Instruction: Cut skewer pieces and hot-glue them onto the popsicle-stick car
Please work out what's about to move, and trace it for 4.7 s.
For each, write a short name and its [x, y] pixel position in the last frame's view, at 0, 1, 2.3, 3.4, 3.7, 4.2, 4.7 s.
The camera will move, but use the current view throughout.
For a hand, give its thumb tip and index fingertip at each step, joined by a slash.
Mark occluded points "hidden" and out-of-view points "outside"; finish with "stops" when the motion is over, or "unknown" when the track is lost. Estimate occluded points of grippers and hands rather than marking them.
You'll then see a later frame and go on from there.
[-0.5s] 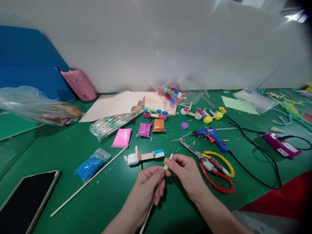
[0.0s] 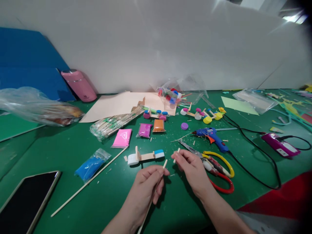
long wooden skewer: [152, 200] [137, 199] [140, 190] [139, 201] [136, 203] [134, 206] [135, 210]
red and yellow scissors: [207, 164] [208, 164] [193, 196] [198, 206] [197, 204] [195, 205] [194, 207]
short skewer piece: [176, 156] [159, 176] stops
left hand: [164, 166]/[169, 175] [146, 159]/[155, 165] [165, 172]/[168, 183] [168, 184]/[173, 189] [166, 177]/[169, 193] [163, 179]/[166, 193] [161, 181]/[162, 196]
right hand: [174, 154]/[175, 165] [220, 175]/[214, 159] [193, 222]/[183, 176] [194, 214]/[189, 198] [194, 216]/[185, 197] [194, 219]/[184, 199] [195, 222]/[184, 202]

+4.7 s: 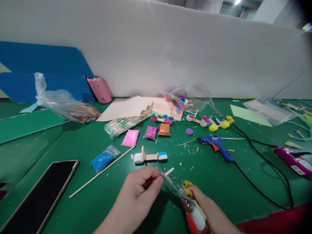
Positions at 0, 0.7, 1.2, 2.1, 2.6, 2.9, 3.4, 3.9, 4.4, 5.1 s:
long wooden skewer: [139, 199] [134, 199] [130, 199] [137, 201] [136, 202] [138, 203] [138, 203] [133, 202] [136, 204] [124, 212]
red and yellow scissors: [192, 206] [190, 206] [190, 207] [192, 212] [191, 210] [191, 208] [193, 209] [205, 187] [206, 173] [206, 173]
left hand: [162, 178]/[162, 191] [161, 180]/[164, 188] [161, 181]/[165, 177] [162, 181]/[160, 197] [162, 180]/[161, 193] [162, 180]/[160, 193] [162, 184]/[159, 201] [149, 172]/[149, 184] [165, 196]/[168, 206] [151, 198]/[160, 197]
right hand: [192, 224]/[183, 203] [192, 226]/[183, 204] [185, 219]/[181, 206] [188, 222]/[183, 207] [189, 223]/[185, 207] [191, 227]/[183, 203] [191, 222]/[185, 202] [201, 194]/[198, 180] [191, 196]/[182, 183] [168, 192]/[171, 199]

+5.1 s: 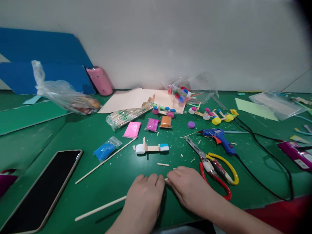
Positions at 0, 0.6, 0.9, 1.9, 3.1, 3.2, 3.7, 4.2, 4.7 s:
long wooden skewer: [126, 198] [121, 192] [119, 174] [118, 174] [118, 174] [118, 174] [118, 174] [118, 182] [128, 191]
short skewer piece: hidden [170, 200] [171, 171] [165, 178] [168, 176] [167, 172] [165, 167] stops
left hand: [152, 186]/[161, 186] [155, 181]/[158, 186] [149, 169]/[151, 169] [161, 180]/[166, 178] [159, 176]/[162, 182] [152, 172]/[155, 172] [141, 168]/[145, 167] [145, 168]/[146, 169] [151, 166]/[152, 169]
right hand: [169, 181]/[171, 187] [170, 196]/[172, 208] [173, 172]/[166, 177] [167, 179]/[166, 188] [171, 176]/[167, 182] [170, 172]/[167, 175] [168, 170]/[166, 169] [188, 170]/[183, 165] [221, 173]/[217, 162]

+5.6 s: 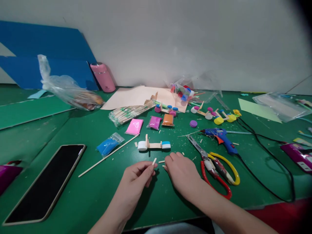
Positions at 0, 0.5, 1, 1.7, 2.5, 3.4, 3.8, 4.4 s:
long wooden skewer: [136, 197] [129, 185] [131, 178] [137, 183] [151, 186] [157, 188] [158, 188] [155, 192]
short skewer piece: [164, 166] [164, 166] [160, 162] [165, 165] [169, 160] [172, 162] [173, 162] [173, 165]
left hand: [156, 165]/[158, 171] [155, 166]/[158, 163] [155, 162]/[157, 164] [161, 164]/[163, 173] [169, 161]/[170, 169] [174, 165]/[175, 177] [175, 165]/[177, 177] [175, 164]/[174, 179]
right hand: [167, 165]/[168, 166] [170, 166]/[168, 168] [167, 168]/[164, 169] [171, 165]/[166, 166] [170, 160]/[170, 160] [173, 163]/[173, 166] [172, 164]/[173, 166] [173, 160]/[176, 165]

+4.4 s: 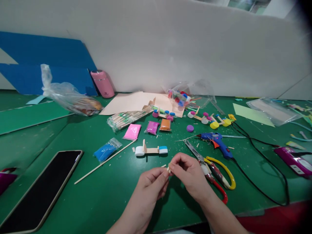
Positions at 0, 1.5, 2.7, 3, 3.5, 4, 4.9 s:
long wooden skewer: [152, 198] [136, 190] [141, 185] [141, 182] [144, 183] [147, 182] [147, 186]
red and yellow scissors: [206, 168] [206, 168] [211, 176] [200, 193] [189, 195] [189, 201] [192, 205]
short skewer piece: [170, 170] hidden [161, 173] [161, 173] hidden hidden hidden
left hand: [171, 170]/[170, 184] [154, 172]/[157, 173] [159, 174]/[163, 174] [156, 162]/[158, 170] [161, 172]/[166, 175] [162, 175]/[165, 185] [166, 178]/[166, 187]
right hand: [169, 165]/[172, 170] [163, 173]/[164, 177] [218, 188]/[211, 170] [202, 216]/[196, 176] [191, 222]/[184, 176] [187, 222]/[184, 182] [192, 215]/[184, 191]

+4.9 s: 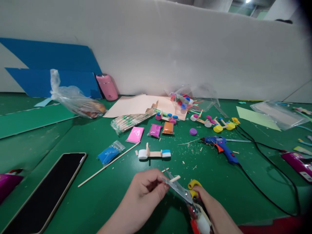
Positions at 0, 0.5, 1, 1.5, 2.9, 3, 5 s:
long wooden skewer: [151, 191] [151, 192] [151, 192] [142, 193] [144, 195] [146, 199] hidden
red and yellow scissors: [196, 213] [197, 212] [196, 210] [194, 208] [193, 207] [194, 210] [207, 173]
left hand: [170, 183]/[171, 193] [170, 183]/[168, 193] [168, 180]/[165, 191] [163, 181]/[166, 189] [164, 181]/[160, 193] [165, 184]/[161, 195] unknown
right hand: [196, 223]/[188, 196] [196, 223]/[188, 200] [194, 221]/[188, 202] [193, 224]/[186, 203] [190, 221]/[187, 203] [191, 223]/[188, 206] unknown

